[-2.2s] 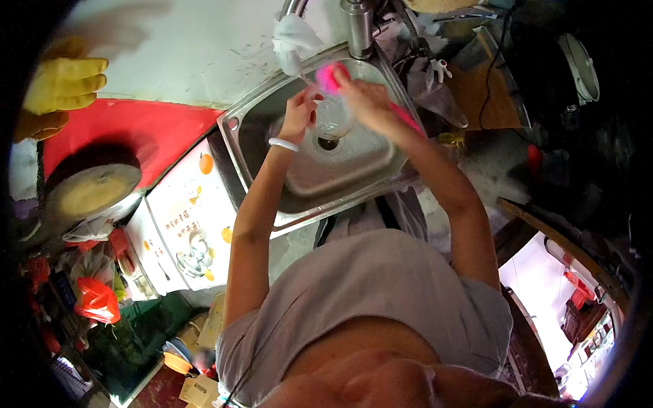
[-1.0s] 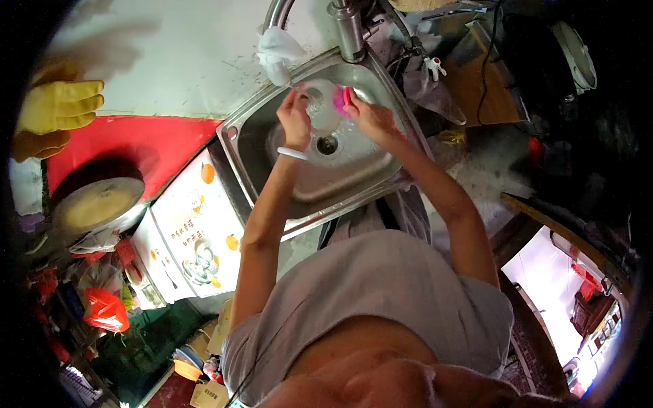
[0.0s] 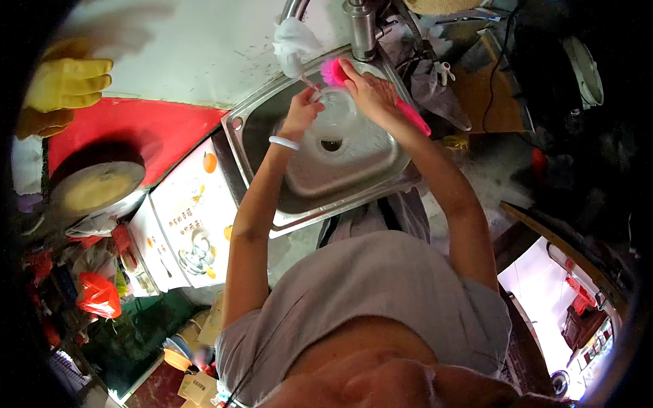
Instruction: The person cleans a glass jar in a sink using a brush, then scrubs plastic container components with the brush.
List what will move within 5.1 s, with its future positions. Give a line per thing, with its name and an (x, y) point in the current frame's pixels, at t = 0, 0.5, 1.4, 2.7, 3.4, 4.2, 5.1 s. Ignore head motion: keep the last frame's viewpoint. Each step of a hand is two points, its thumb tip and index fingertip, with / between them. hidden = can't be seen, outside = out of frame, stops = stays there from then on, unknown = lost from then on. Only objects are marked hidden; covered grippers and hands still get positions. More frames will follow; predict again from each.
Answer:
pink long-handled scrub brush: (369, 92) (381, 104) (353, 104) (377, 100) (371, 97) (352, 104) (380, 114)
left hand: (323, 105)/(324, 89) (326, 98)/(327, 84) (313, 107)/(310, 91) (315, 89)/(327, 93) (319, 81)/(328, 91) (306, 91)/(314, 100) (315, 88)/(329, 90)
right hand: (344, 85)/(344, 61) (349, 92)/(356, 74) (323, 104)/(324, 79) (350, 93)/(360, 75) (335, 94)/(343, 64) (315, 97)/(324, 77) (356, 106)/(360, 94)

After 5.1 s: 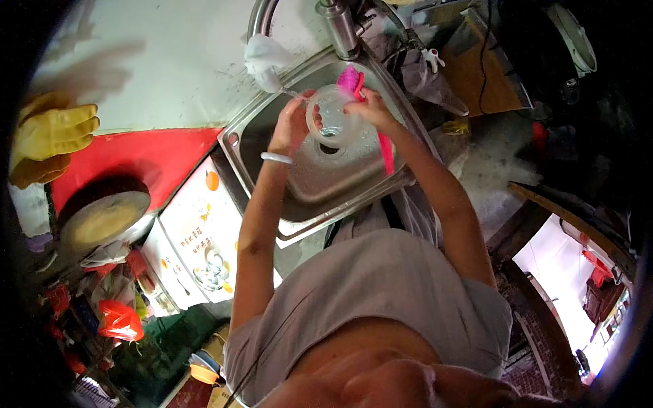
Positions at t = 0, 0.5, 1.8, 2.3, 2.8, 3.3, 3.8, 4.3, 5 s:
pink long-handled scrub brush: (371, 112) (361, 101) (357, 116) (351, 109) (356, 103) (360, 102) (353, 105) (370, 121) (351, 107)
clear plastic ring-shaped container part: (334, 116) (326, 115) (319, 103) (314, 96) (326, 102) (327, 103) (310, 104) (309, 105) (296, 105)
left hand: (301, 97)/(316, 96) (316, 109)/(318, 93) (318, 102)/(310, 88) (321, 107)/(310, 89) (313, 95)/(320, 91) (290, 97)/(301, 101) (310, 101)/(320, 100) (302, 97)/(313, 95) (287, 102)/(297, 99)
right hand: (345, 108)/(348, 94) (327, 100)/(331, 75) (327, 99)/(337, 84) (328, 102)/(338, 76) (336, 98)/(339, 83) (342, 101)/(343, 96) (332, 97)/(337, 94) (346, 123)/(345, 91) (320, 106)/(334, 81)

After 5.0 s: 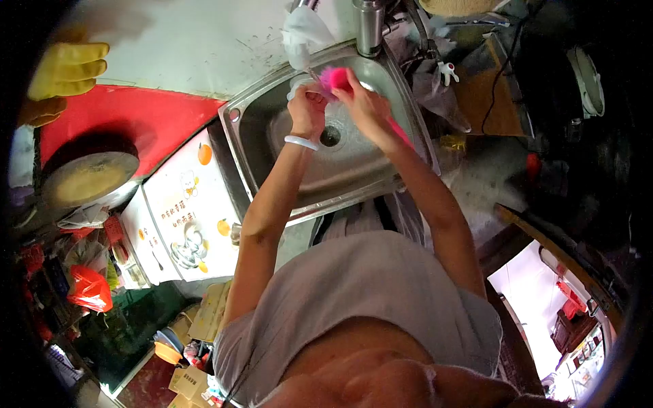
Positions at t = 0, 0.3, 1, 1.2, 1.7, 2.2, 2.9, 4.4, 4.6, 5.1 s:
pink long-handled scrub brush: (365, 102) (361, 105) (364, 94) (364, 92) (360, 99) (342, 97) (370, 106) (356, 95) (357, 95) (366, 99)
clear plastic ring-shaped container part: (309, 90) (306, 80) (306, 87) (328, 95) (305, 86) (287, 94) (319, 85) (305, 94) (304, 93) (311, 91)
left hand: (300, 85)/(311, 85) (288, 79)/(301, 73) (311, 76)/(324, 75) (326, 86)/(337, 86) (315, 79)/(321, 80) (299, 84)/(304, 81) (318, 89)/(327, 89) (317, 90)/(324, 87) (319, 88)/(325, 83) (329, 91)/(333, 85)
right hand: (335, 95)/(352, 73) (338, 98)/(355, 79) (339, 88)/(357, 66) (336, 89)/(355, 65) (330, 91)/(347, 71) (307, 85)/(324, 67) (344, 93)/(366, 73) (331, 98)/(343, 70) (332, 92)/(342, 61) (342, 95)/(353, 65)

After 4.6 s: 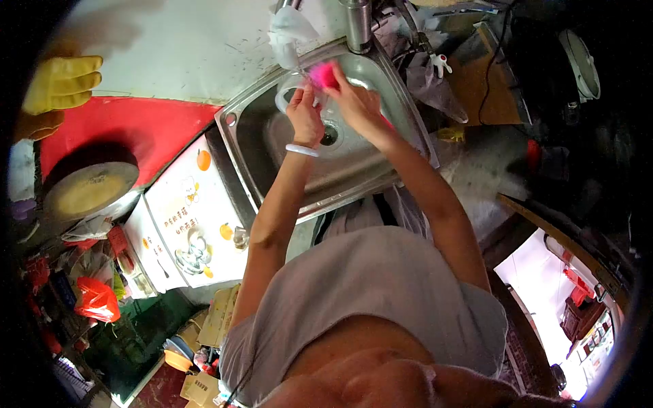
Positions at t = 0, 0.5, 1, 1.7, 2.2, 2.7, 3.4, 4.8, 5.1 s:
pink long-handled scrub brush: (349, 92) (358, 94) (364, 93) (372, 110) (361, 90) (335, 89) (331, 100) (340, 105) (336, 105)
clear plastic ring-shaped container part: (297, 93) (304, 91) (302, 80) (310, 82) (299, 89) (284, 99) (268, 101) (288, 96) (275, 93)
left hand: (312, 87)/(317, 82) (322, 89)/(325, 83) (320, 81)/(325, 76) (326, 91)/(329, 79) (328, 95)/(331, 89) (308, 105)/(310, 100) (298, 105)/(301, 102) (317, 95)/(318, 85) (309, 90)/(311, 82)
right hand: (325, 90)/(332, 59) (334, 92)/(344, 62) (337, 90)/(345, 55) (351, 96)/(373, 74) (322, 80)/(332, 51) (295, 87)/(303, 54) (300, 95)/(306, 65) (302, 79)/(328, 58) (296, 76)/(324, 59)

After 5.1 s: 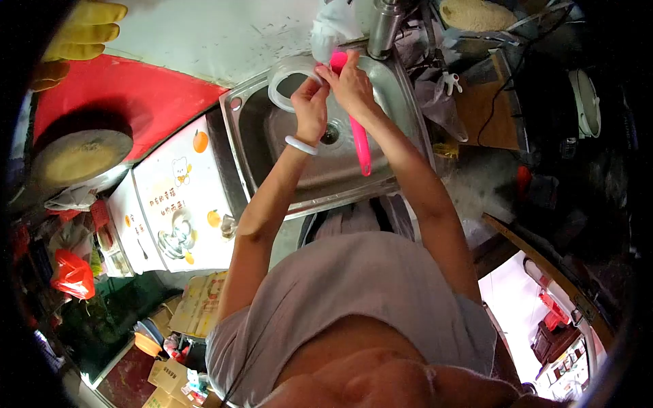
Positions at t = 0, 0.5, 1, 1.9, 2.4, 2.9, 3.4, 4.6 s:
pink long-handled scrub brush: (352, 106) (361, 96) (353, 104) (375, 88) (371, 91) (368, 95) (356, 93) (382, 86)
clear plastic ring-shaped container part: (294, 84) (296, 95) (319, 97) (348, 104) (336, 94) (331, 91) (311, 91) (351, 100)
left hand: (328, 87)/(331, 79) (318, 102)/(316, 88) (342, 103)/(342, 92) (322, 92)/(334, 90) (330, 87)/(334, 87) (339, 92)/(344, 89) (330, 93)/(333, 89) (327, 79)/(331, 79)
right hand: (318, 70)/(348, 59) (331, 64)/(348, 58) (322, 77)/(345, 55) (345, 84)/(352, 66) (339, 79)/(349, 69) (345, 84)/(348, 84) (328, 83)/(335, 75) (355, 79)/(368, 72)

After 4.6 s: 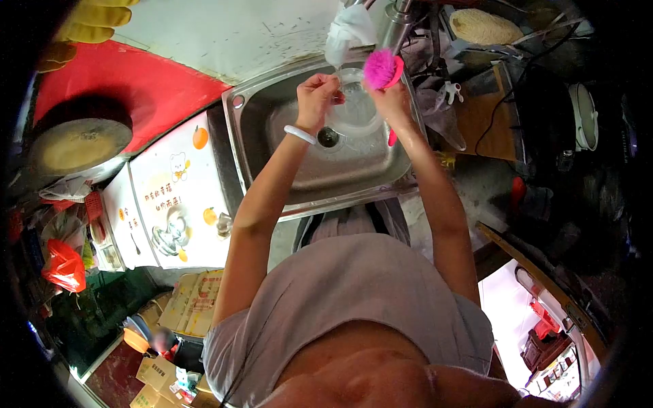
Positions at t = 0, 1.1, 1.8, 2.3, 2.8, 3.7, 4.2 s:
pink long-handled scrub brush: (388, 92) (397, 107) (364, 94) (379, 117) (370, 116) (383, 105) (386, 131)
clear plastic ring-shaped container part: (356, 104) (364, 104) (324, 99) (317, 95) (317, 88) (324, 89) (333, 91)
left hand: (334, 82)/(338, 83) (342, 94)/(349, 84) (321, 97)/(323, 79) (300, 92)/(300, 76) (293, 82)/(292, 71) (290, 81)/(305, 79) (314, 76)/(327, 74)
right hand: (362, 84)/(374, 78) (377, 90)/(385, 90) (317, 92)/(329, 65) (337, 114)/(349, 84) (337, 112)/(348, 80) (360, 76)/(376, 66) (373, 103)/(390, 92)

